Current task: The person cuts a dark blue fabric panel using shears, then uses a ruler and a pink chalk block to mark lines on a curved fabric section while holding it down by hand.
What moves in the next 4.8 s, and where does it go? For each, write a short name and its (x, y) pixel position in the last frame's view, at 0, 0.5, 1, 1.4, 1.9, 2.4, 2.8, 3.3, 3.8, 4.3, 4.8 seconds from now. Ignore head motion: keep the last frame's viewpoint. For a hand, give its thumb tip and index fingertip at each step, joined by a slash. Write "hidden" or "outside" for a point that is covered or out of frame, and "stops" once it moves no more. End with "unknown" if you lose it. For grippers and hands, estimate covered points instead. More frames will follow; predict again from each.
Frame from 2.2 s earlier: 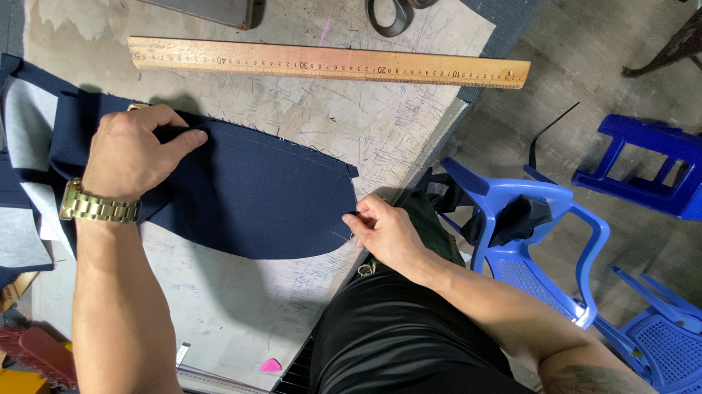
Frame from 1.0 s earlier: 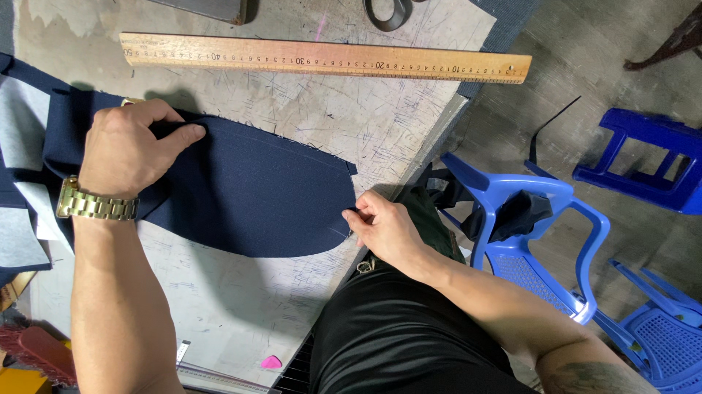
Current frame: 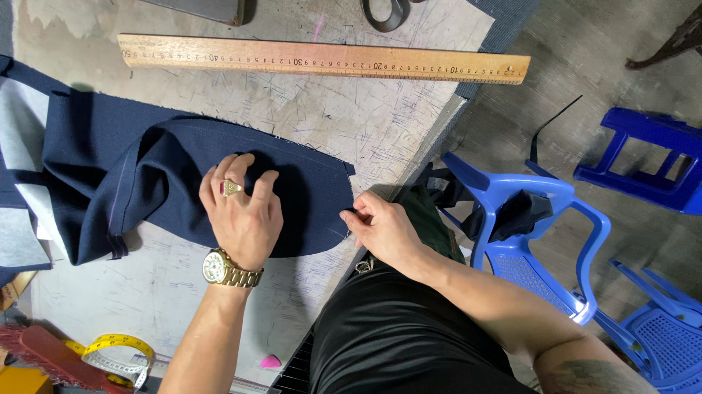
dark blue fabric panel with white lining: (181, 170) (181, 171) (179, 173) (176, 174) (161, 170) (167, 181) (160, 183) (160, 183) (163, 179) (164, 172) (164, 172)
brown rectangular weight block: (203, 8) (203, 8) (203, 8) (203, 8) (203, 8) (163, 8) (282, 176) (291, 173) outside outside outside
left hand: (260, 186)/(274, 176) (263, 186)/(275, 176) (297, 201)/(307, 186) (306, 206)/(316, 188) (285, 225)/(289, 212) (274, 276)/(275, 263) (292, 299)/(289, 294) (307, 333)/(302, 330) (344, 224)/(331, 220) (266, 361)/(254, 370) (227, 381)/(236, 375)
right hand: (343, 217)/(351, 216) (332, 230)/(338, 232) (336, 225)/(334, 220) (350, 210)/(346, 206) (325, 111)/(325, 107) (176, 54)/(166, 23) (309, 213)/(312, 196) (318, 201)/(327, 183) (238, 7)/outside (262, 232)/(255, 235) (269, 377)/(268, 363)

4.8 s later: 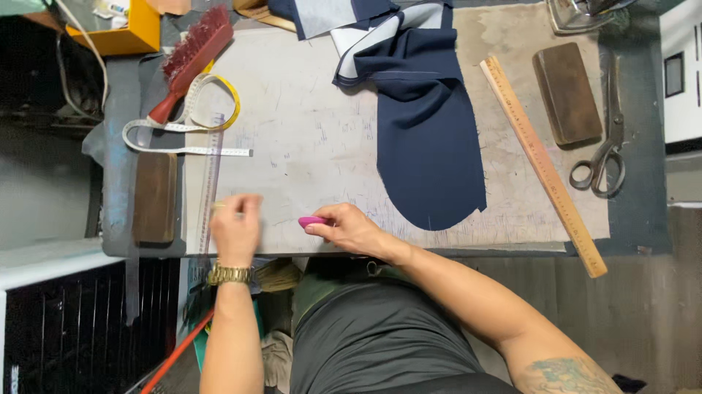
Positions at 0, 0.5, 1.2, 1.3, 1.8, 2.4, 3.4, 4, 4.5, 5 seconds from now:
dark blue fabric panel with white lining: (419, 104) (419, 104) (419, 104) (419, 104) (419, 104) (419, 104) (419, 104) (428, 108) (426, 114) (438, 125)
pink tailor's chalk: (310, 221) (493, 246) (533, 273) (522, 267) (506, 227) (502, 205) (435, 247) (544, 250) (531, 245) (499, 256)
clear straight ruler: (211, 186) (233, 195) (330, 213) (366, 217) (475, 203) (479, 204) (479, 197) (531, 181) (503, 179) (470, 199)
left hand: (266, 201)/(270, 207) (240, 197)/(230, 199) (319, 224)/(310, 219) (356, 229)/(348, 224) (470, 215)/(491, 189) (472, 218)/(496, 194) (451, 201)/(466, 193) (460, 213)/(448, 207) (385, 170)/(381, 163) (485, 227)/(476, 190)
right hand: (309, 230)/(310, 226) (481, 242)/(478, 242) (530, 271)/(522, 288) (520, 265)/(512, 281) (503, 230)/(500, 229) (501, 208)/(503, 207) (434, 252)/(432, 252) (545, 254)/(544, 264) (531, 250)/(531, 256) (499, 262)/(499, 267)

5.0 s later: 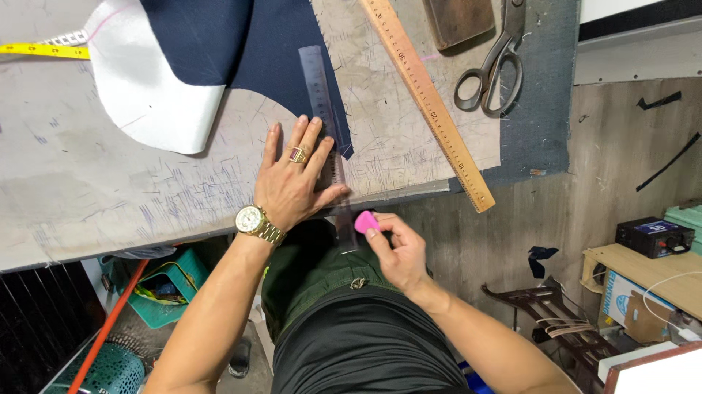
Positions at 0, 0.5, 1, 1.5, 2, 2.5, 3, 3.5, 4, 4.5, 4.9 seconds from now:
dark blue fabric panel with white lining: (225, 49) (225, 49) (225, 49) (225, 49) (225, 49) (225, 49) (225, 49) (203, 1) (196, 9) (217, 2) (217, 2)
pink tailor's chalk: (366, 222) (378, 150) (367, 128) (359, 125) (342, 120) (346, 160) (394, 158) stops
clear straight ruler: (330, 151) (331, 147) (332, 145) (332, 145) (332, 144) (334, 143) (234, 169) (170, 218) stops
yellow and white tape measure: (49, 47) (49, 47) (49, 47) (49, 47) (49, 47) (49, 47) (49, 47) (49, 47) outside outside outside
right hand: (367, 229)/(368, 233) (381, 158)/(379, 157) (371, 136)/(369, 125) (360, 132)/(362, 123) (345, 123)/(344, 118) (346, 167)/(344, 165) (394, 166)/(398, 157) (303, 116)/(305, 98) (249, 100)/(257, 82) (248, 97)/(250, 88) (250, 95)/(251, 87)

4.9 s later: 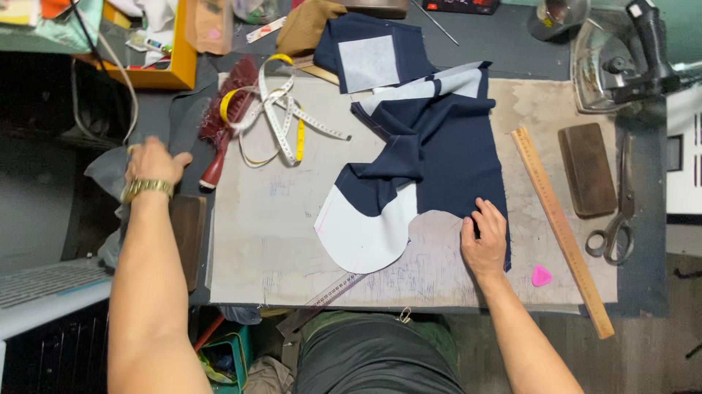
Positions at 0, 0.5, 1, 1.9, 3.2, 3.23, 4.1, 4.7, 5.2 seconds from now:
dark blue fabric panel with white lining: (422, 153) (422, 153) (412, 153) (404, 151) (384, 146) (384, 147) (399, 154) stops
clear straight ruler: (324, 302) (324, 302) (324, 302) (324, 302) (324, 302) (324, 302) (334, 283) (252, 179) (273, 159)
long translucent curved ruler: (134, 164) (220, 193) (290, 230) (328, 263) (272, 240) (272, 240) (272, 240) (272, 240) (268, 251)
left hand: (187, 154)/(163, 149) (226, 177)/(225, 172) (339, 186)/(323, 188) (359, 253)/(350, 240) (350, 227)/(331, 203) (351, 226)/(335, 202) (320, 313)/(302, 292) (247, 222)/(244, 206) (269, 253)/(254, 240)
right hand: (470, 216)/(472, 212) (433, 223)/(433, 212) (468, 233)/(472, 227) (475, 249)/(482, 244) (427, 154)/(436, 134) (427, 154)/(437, 135) (483, 277)/(485, 270) (463, 281)/(470, 271) (548, 289)/(563, 279)

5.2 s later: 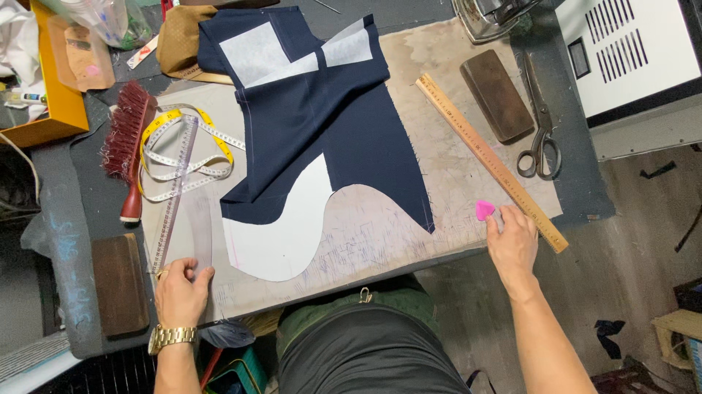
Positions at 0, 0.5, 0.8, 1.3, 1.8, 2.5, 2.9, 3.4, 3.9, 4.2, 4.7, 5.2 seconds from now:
pink tailor's chalk: (485, 210) (484, 211) (480, 231) (467, 240) (445, 241) (358, 230) stops
long translucent curved ruler: (202, 268) (235, 242) (313, 162) (373, 142) (362, 124) (357, 142) (368, 159) (381, 174) stops
left hand: (212, 271)/(195, 262) (220, 257)/(225, 236) (315, 164)/(335, 156) (391, 175)/(407, 182) (381, 216)/(395, 211) (361, 222)/(352, 225) (445, 234)/(439, 222) (458, 229)/(438, 218) stops
right hand: (490, 220)/(501, 207) (481, 218)/(496, 202) (477, 233)/(478, 239) (475, 234)/(473, 227) (447, 236)/(448, 231) (423, 184)/(420, 179) (406, 195)/(400, 185) (412, 196)/(405, 187) (413, 195)/(408, 185) (413, 195)/(407, 185) (412, 195)/(407, 184) (414, 202)/(405, 187)

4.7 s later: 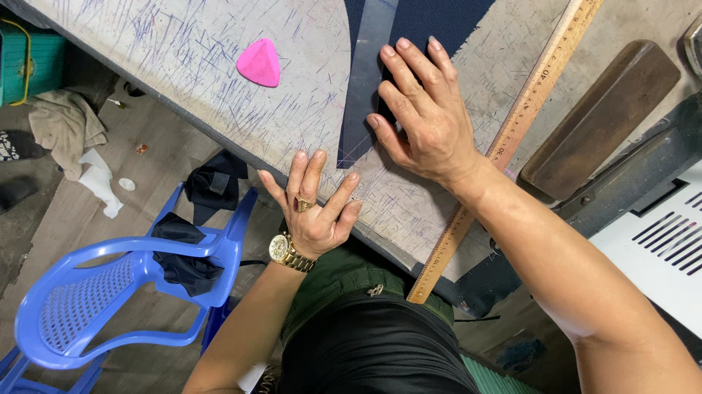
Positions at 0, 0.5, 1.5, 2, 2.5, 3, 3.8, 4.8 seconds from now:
pink tailor's chalk: (259, 63) (259, 63) (259, 63) (259, 63) (259, 63) (259, 63) (259, 63) (298, 184)
long translucent curved ruler: (371, 39) (371, 39) (371, 43) (370, 43) (370, 41) (371, 41) (373, 33) (381, 8)
left hand: (359, 201)/(357, 177) (358, 200)/(356, 175) (358, 199)/(358, 176) (357, 199)/(357, 176) (357, 200)/(357, 177) (358, 199)/(358, 177) (355, 198)/(356, 176) (292, 211)/(288, 182)
right hand: (368, 114)/(380, 94) (358, 125)/(374, 93) (359, 124)/(375, 94) (356, 126)/(370, 93) (354, 128)/(370, 94) (354, 128)/(370, 94) (348, 156)/(350, 102) (352, 161)/(352, 98)

